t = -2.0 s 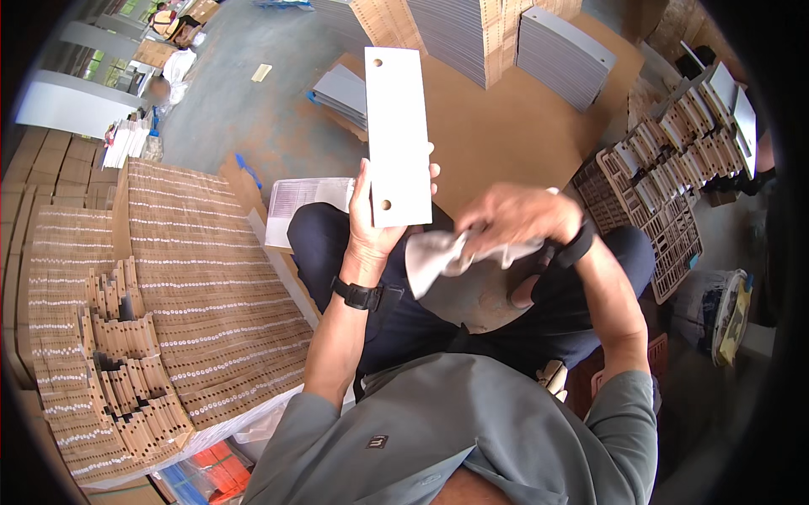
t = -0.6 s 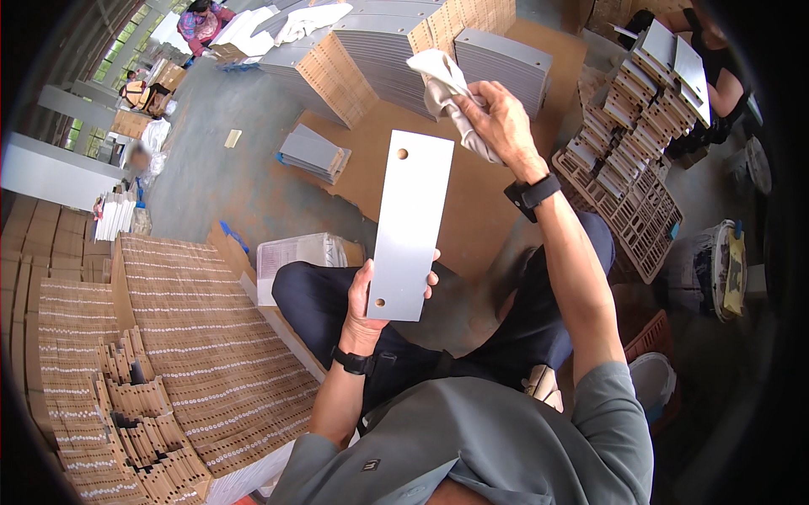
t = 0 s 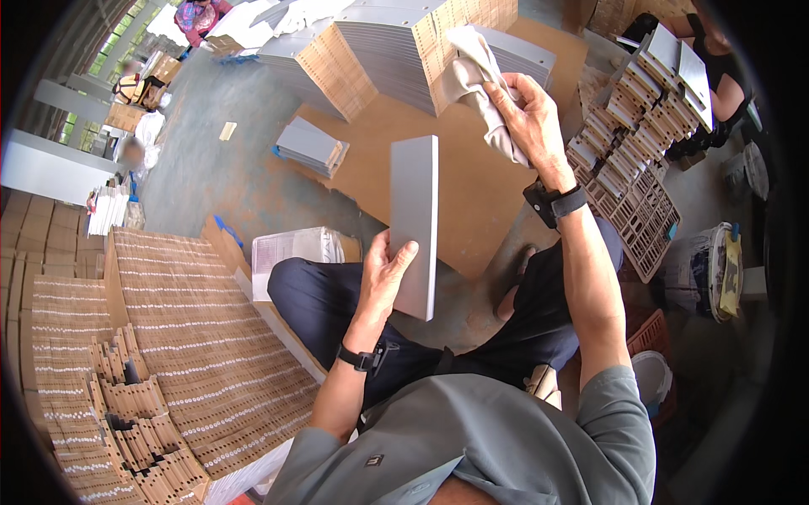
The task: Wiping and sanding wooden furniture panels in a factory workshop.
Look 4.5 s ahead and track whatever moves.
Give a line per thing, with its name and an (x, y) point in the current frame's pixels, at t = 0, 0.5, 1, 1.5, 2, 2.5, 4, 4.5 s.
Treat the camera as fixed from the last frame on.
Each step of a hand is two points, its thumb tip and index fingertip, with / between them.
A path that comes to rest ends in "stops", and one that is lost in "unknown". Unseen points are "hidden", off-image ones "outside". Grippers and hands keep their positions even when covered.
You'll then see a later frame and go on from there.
grey panel with two holes: (415, 225) (430, 237) (419, 219) (353, 202) (422, 213) (491, 238) (523, 292) (512, 291)
white wiping cloth: (480, 88) (410, 205) (427, 152) (469, 220) (501, 219) stops
blue sanding block: hidden hidden hidden hidden hidden (649, 415) (742, 325) (715, 291)
left hand: (413, 241)/(407, 227) (420, 241)/(419, 242) (409, 220)/(412, 212) (340, 207)/(375, 184) (374, 215)/(459, 219) (439, 231)/(504, 253) (474, 303)/(517, 317) (463, 302)/(507, 316)
right hand: (487, 90)/(494, 87) (412, 202)/(415, 188) (448, 156)/(448, 139) (461, 229)/(456, 214) (435, 184)/(425, 186) (549, 250)/(562, 221) (665, 248)/(682, 193) (610, 218)/(613, 159)

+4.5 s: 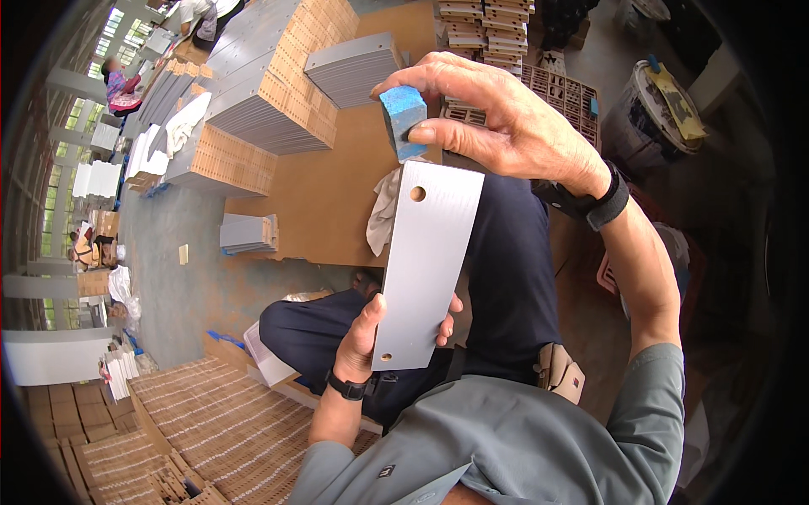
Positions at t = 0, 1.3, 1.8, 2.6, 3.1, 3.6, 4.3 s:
grey panel with two holes: (426, 263) (430, 262) (422, 262) (321, 233) (300, 237) (281, 253) (285, 248)
blue sanding block: (404, 121) (415, 127) (424, 95) (444, 193) (429, 298) (409, 295) (410, 291)
left hand: (373, 297)/(446, 285) (376, 293)/(451, 289) (370, 294)/(445, 287) (273, 241)/(337, 200) (250, 254)/(298, 198) (231, 279)/(273, 208) (236, 274)/(281, 207)
right hand: (416, 146)/(391, 94) (414, 143)/(393, 98) (416, 117)/(403, 73) (495, 156)/(488, 117) (450, 300)/(457, 271) (432, 300)/(439, 263) (433, 299)/(436, 267)

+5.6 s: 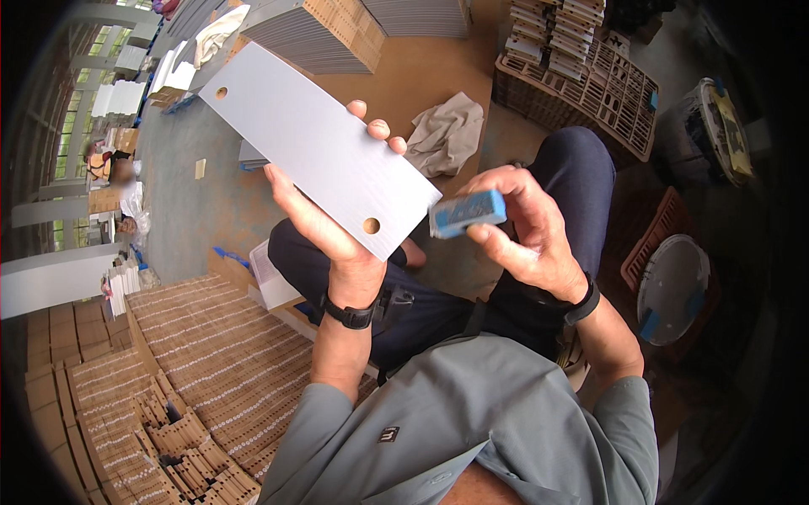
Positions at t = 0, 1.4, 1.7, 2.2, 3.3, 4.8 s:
grey panel with two holes: hidden (368, 140) (390, 149) (403, 153) (203, 277) hidden
blue sanding block: (466, 213) (613, 148) (671, 231) (669, 289) hidden hidden
right hand: (475, 237)/(478, 199) (613, 168)/(616, 150) (664, 246)/(675, 240) (666, 297)/(676, 298) (280, 301)/(228, 241) (199, 326)/(171, 307)

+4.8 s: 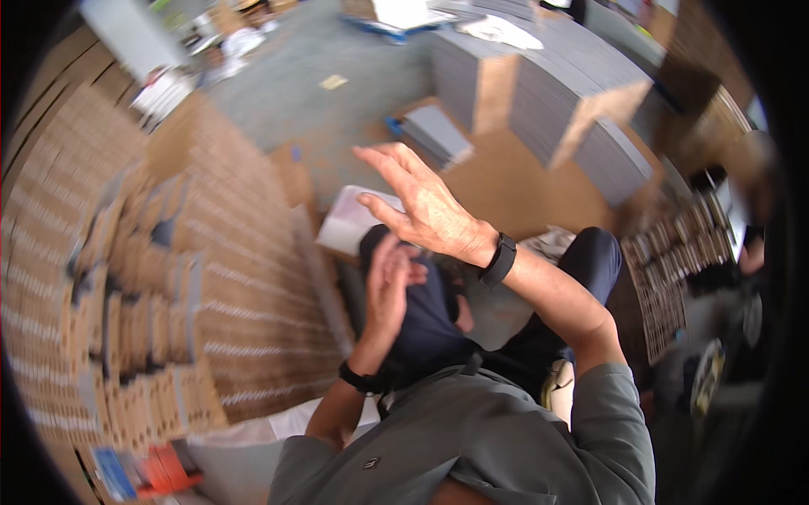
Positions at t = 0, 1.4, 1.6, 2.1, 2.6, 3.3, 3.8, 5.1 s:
white wiping cloth: (546, 244) (549, 249) (547, 230) (567, 220) (565, 217) (536, 200) (564, 218) (565, 289)
grey panel with two holes: (436, 131) (443, 138) (437, 134) (436, 131) (439, 133) (525, 156) (565, 276) (548, 185)
left hand: (404, 257)/(400, 234) (451, 159)/(449, 165) (447, 156)/(444, 163) (466, 150)/(423, 148) (456, 153)/(432, 157) (517, 196)/(516, 187) (560, 285)/(559, 283) (539, 168)/(569, 192)
right hand: (372, 206)/(365, 157) (563, 258)/(573, 250) (567, 238)/(576, 232) (587, 222)/(596, 214) (583, 210)/(587, 205) (556, 203)/(566, 179) (588, 203)/(589, 206) (577, 278)/(574, 259)

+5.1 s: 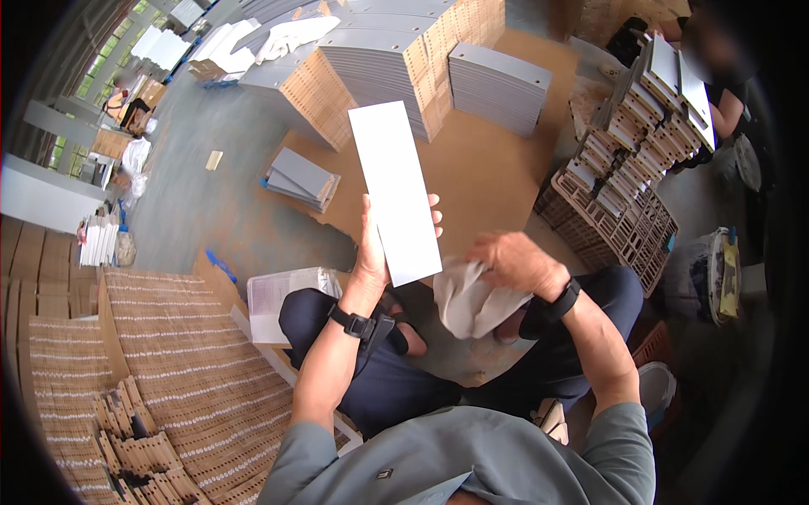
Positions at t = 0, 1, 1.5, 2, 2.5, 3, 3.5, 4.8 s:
white wiping cloth: (474, 299) (491, 173) (453, 170) (535, 146) (403, 274) (459, 324) (461, 319) (418, 307)
grey panel with two holes: (396, 192) (425, 239) (450, 286) (445, 261) (415, 213) (373, 219) (376, 222) hidden
left hand: (356, 195)/(420, 187) (409, 216)/(431, 222) (429, 235)/(472, 247) (405, 241)/(465, 245) (379, 214)/(428, 209) (329, 218)/(390, 194) (329, 220)/(396, 197) unknown
right hand: (487, 276)/(472, 258) (506, 164)/(495, 148) (452, 187)/(465, 165) (562, 136)/(567, 123) (438, 286)/(423, 274) (468, 317)/(456, 305) (469, 311)/(457, 296) (417, 294)/(405, 284)

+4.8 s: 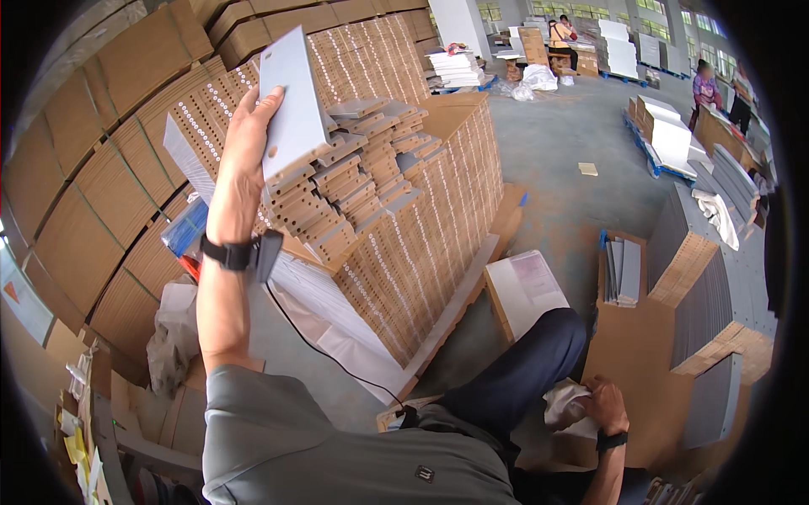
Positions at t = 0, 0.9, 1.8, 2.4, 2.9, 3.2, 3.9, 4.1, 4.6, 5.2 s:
white wiping cloth: (568, 407) (580, 418) (614, 419) (639, 392) (630, 422) (669, 405) (674, 387) (632, 376) (585, 438) (681, 405)
grey panel with two holes: (628, 270) (628, 270) (622, 264) (690, 374) (683, 405) (667, 394) (631, 413) (658, 379) (664, 336) (668, 351)
left hand: (288, 89)/(280, 86) (522, 252)/(529, 237) (615, 298)/(603, 265) (619, 405)/(652, 372) (646, 392)/(648, 415) (646, 385)/(649, 407) (628, 393)/(628, 424) (626, 376)/(631, 395) (634, 331)/(650, 358) (637, 342)/(650, 368)
right hand: (578, 403)/(585, 390) (593, 415)/(599, 404) (619, 434)/(627, 424) (663, 388)/(660, 383) (654, 424)/(650, 416) (662, 427)/(681, 418) (651, 411)/(674, 395) (614, 401)/(630, 386) (596, 450)/(607, 435) (676, 426)/(693, 421)

